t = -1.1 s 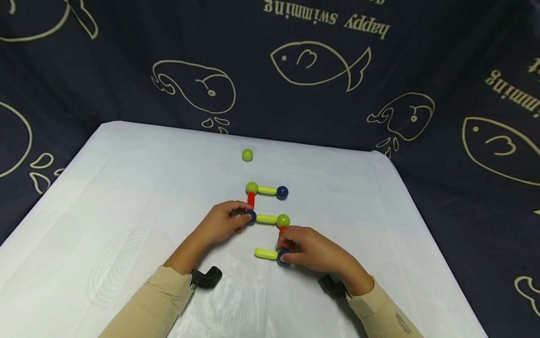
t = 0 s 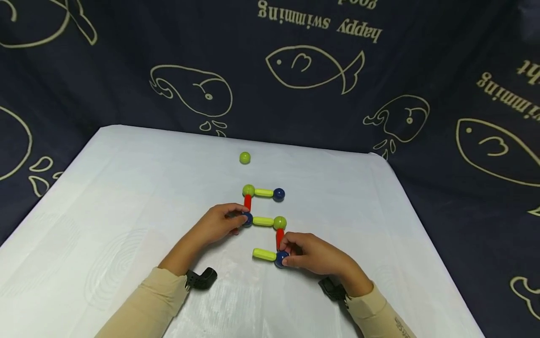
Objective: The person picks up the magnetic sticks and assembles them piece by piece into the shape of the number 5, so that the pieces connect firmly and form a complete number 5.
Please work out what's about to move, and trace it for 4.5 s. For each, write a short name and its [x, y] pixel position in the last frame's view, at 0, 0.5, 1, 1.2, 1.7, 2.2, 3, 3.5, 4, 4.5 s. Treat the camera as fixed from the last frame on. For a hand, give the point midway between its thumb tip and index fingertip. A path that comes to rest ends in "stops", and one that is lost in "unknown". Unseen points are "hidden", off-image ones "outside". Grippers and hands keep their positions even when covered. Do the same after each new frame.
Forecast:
green magnetic ball: [245, 158] [245, 158] [245, 158] [245, 158] [245, 158] [253, 162] [254, 169] [250, 170] [243, 179] [239, 216]
left hand: [247, 218] [241, 199] [241, 168] [251, 167] [254, 162] [249, 167] [257, 166] [255, 170] [248, 178] [243, 219]

